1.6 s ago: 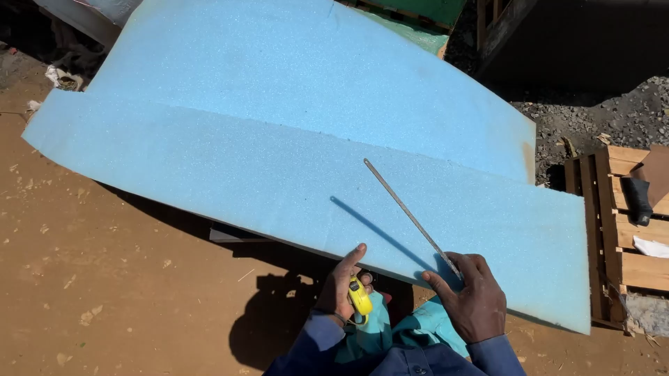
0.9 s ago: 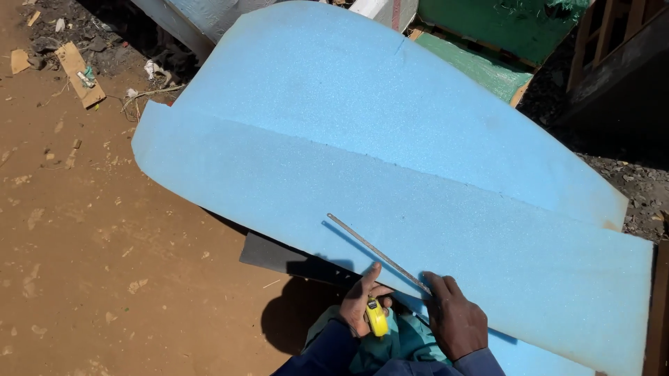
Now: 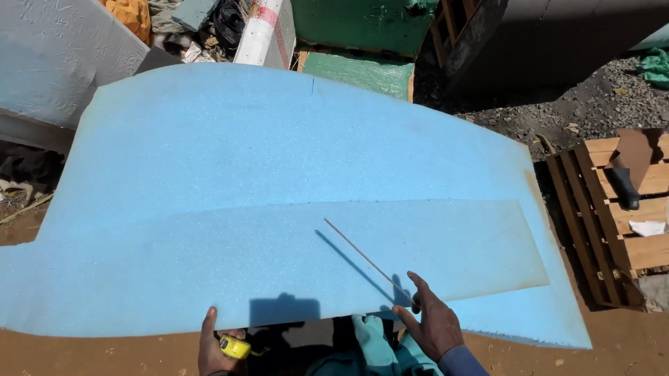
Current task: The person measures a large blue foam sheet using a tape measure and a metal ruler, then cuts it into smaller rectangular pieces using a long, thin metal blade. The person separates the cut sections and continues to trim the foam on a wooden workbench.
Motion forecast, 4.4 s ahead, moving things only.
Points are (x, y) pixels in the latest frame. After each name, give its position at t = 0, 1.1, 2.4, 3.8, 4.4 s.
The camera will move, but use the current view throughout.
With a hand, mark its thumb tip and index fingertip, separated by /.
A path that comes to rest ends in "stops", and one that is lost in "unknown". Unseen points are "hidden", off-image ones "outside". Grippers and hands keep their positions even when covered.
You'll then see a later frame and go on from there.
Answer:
yellow tape measure: (235, 347) (377, 297) (300, 330) (284, 297) (262, 286)
long thin hacksaw blade: (368, 260) (524, 231) (351, 237) (282, 224) (313, 225)
long blue foam strip: (272, 266) (323, 219) (327, 251) (300, 245) (300, 245)
left hand: (213, 308)/(219, 307) (366, 249)/(353, 270) (321, 278)/(321, 297) (307, 240)/(297, 259) (307, 246)/(298, 259)
right hand: (396, 308)/(413, 272) (521, 265)/(526, 260) (381, 280)/(374, 282) (284, 279)/(291, 278) (290, 266)/(292, 265)

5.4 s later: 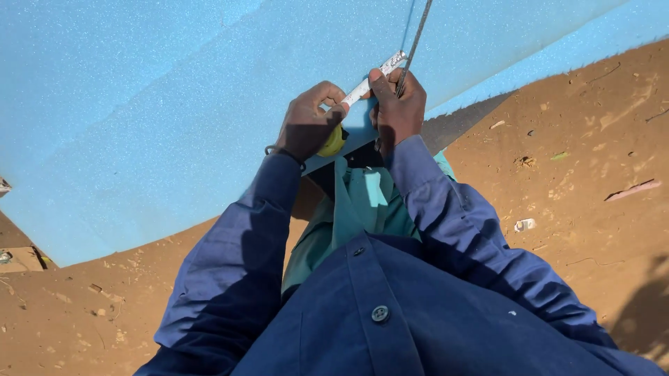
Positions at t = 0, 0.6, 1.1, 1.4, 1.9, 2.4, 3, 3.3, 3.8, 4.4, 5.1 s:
yellow tape measure: (331, 141) (311, 147) (309, 151) (307, 149) (308, 146) (244, 116) (275, 104) (348, 38) outside (259, 34) (213, 47)
long thin hacksaw blade: (416, 42) outside outside outside (418, 24) (462, 13) outside outside outside outside (346, 45)
left hand: (343, 106)/(343, 108) (323, 118)/(323, 116) (326, 121)/(324, 116) (323, 122)/(324, 118) (318, 118)/(322, 114) (265, 90)/(261, 90) (299, 70)/(295, 77) (372, 4)/(367, 15) outside outside/(265, 3) (228, 37)/(222, 42)
right hand: (375, 72)/(385, 93) (516, 33)/(507, 42) (387, 54)/(382, 77) outside (391, 57)/(385, 75) (417, 52)/(405, 59) (456, 31)/(421, 53) (455, 32)/(419, 54) (452, 30)/(418, 58) (459, 33)/(416, 55) (406, 84)/(381, 55)

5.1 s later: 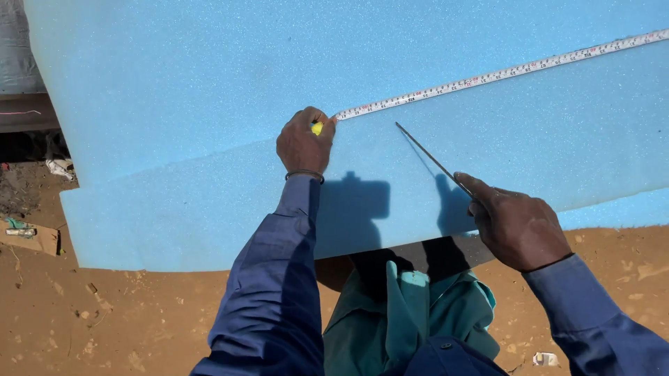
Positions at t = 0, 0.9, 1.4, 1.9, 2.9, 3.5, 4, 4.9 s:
yellow tape measure: (317, 127) (324, 124) (319, 126) (337, 223) (338, 224) (343, 214) (348, 206) (346, 219)
long thin hacksaw blade: (434, 160) (374, 145) (389, 187) (462, 203) (485, 204) (497, 204) (428, 234) (430, 261)
left hand: (331, 124)/(325, 126) (338, 117)/(329, 123) (334, 119)/(325, 125) (361, 200)/(359, 203) (364, 206)/(357, 214) (368, 199)/(357, 208) (366, 201)/(354, 205) (364, 194)/(364, 200)
right hand: (481, 206)/(462, 175) (395, 187)/(383, 154) (421, 248)/(404, 206) (473, 258)/(475, 225) (485, 264)/(492, 232) (495, 267)/(501, 234) (448, 283)/(445, 251) (450, 319)/(446, 272)

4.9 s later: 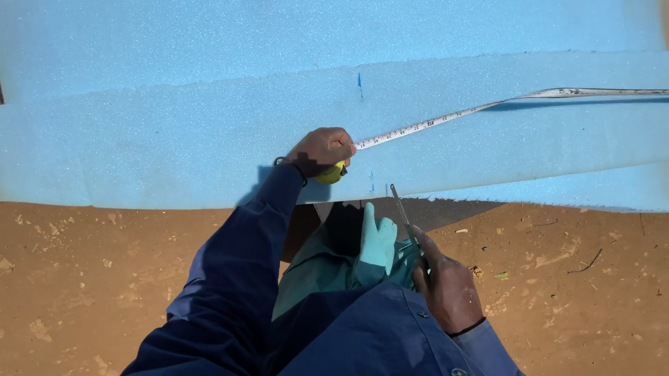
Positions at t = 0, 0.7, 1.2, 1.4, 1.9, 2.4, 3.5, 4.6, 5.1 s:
yellow tape measure: (331, 172) (322, 160) (308, 137) (303, 129) (290, 108) (289, 118) (288, 104) (284, 91) (288, 159)
long thin hacksaw blade: (405, 216) (399, 132) (385, 125) (373, 96) (367, 97) (372, 141) (377, 185) (376, 220) (452, 242)
long blue foam strip: (340, 127) (340, 127) (340, 127) (339, 140) (336, 149) (339, 152) (339, 152) (329, 149) (213, 157)
left hand: (353, 149)/(350, 156) (334, 127)/(328, 117) (359, 119)/(337, 77) (358, 125)/(331, 93) (354, 117)/(337, 86) (364, 132)/(339, 92) (378, 108)/(346, 74) (375, 96)/(339, 67) (358, 92)/(337, 83)
right hand: (415, 267)/(417, 226) (403, 181)/(409, 151) (389, 188)/(395, 153) (378, 167)/(384, 126) (373, 159)/(374, 120) (384, 196)/(382, 158) (377, 218)/(386, 224) (372, 239)/(378, 244) (468, 314)/(460, 289)

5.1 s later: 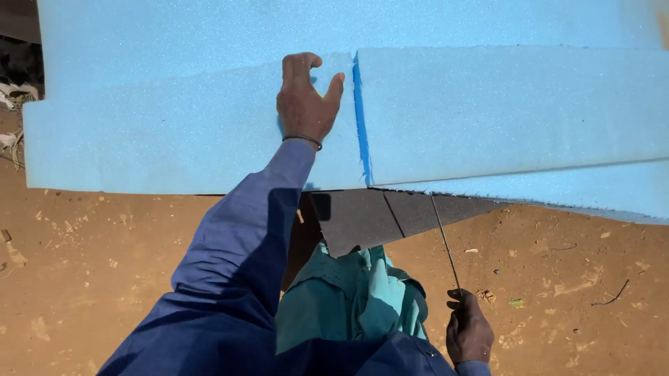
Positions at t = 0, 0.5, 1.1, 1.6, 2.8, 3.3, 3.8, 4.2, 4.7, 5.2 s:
yellow tape measure: (279, 149) (279, 211) (271, 200) (92, 251) outside outside outside outside outside outside
long thin hacksaw blade: (445, 242) (485, 126) (529, 131) hidden outside outside outside outside outside outside
long blue foam strip: (199, 131) (187, 143) (189, 149) (52, 152) outside outside outside outside outside outside
tapered blue foam piece: (517, 113) (512, 116) (497, 101) (467, 12) outside outside outside outside outside outside
left hand: (341, 76)/(321, 66) (250, 177)/(267, 191) (249, 166)/(255, 159) (31, 221)/(54, 207) outside outside outside outside outside outside
right hand: (462, 320)/(453, 293) (443, 152)/(431, 177) (461, 135)/(462, 150) (493, 96)/(500, 63) outside outside outside outside outside outside

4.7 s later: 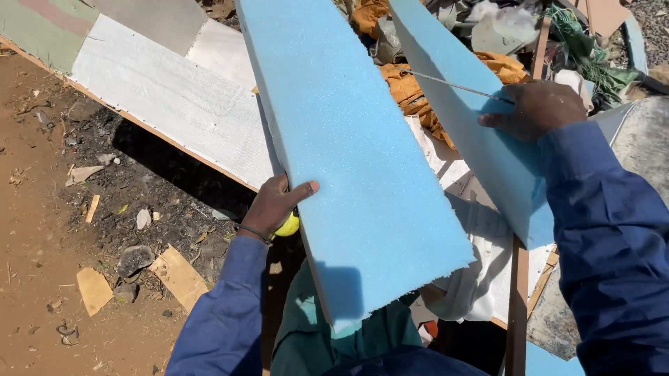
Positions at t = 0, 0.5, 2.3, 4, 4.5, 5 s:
yellow tape measure: (287, 223) (291, 208) hidden (649, 339) outside outside
long thin hacksaw blade: (458, 87) (536, 240) outside hidden hidden outside
long blue foam strip: (345, 151) (337, 140) (440, 174) (575, 180) stops
tapered blue foam piece: (481, 104) (467, 151) stops
long thin wooden slat: (526, 178) (524, 184) outside outside (663, 258) outside
left hand: (315, 184)/(314, 179) (318, 175)/(291, 184) (408, 222)/(390, 233) outside/(664, 314) outside/(626, 358) outside
right hand: (478, 120)/(502, 97) (508, 284)/(546, 309) outside unknown

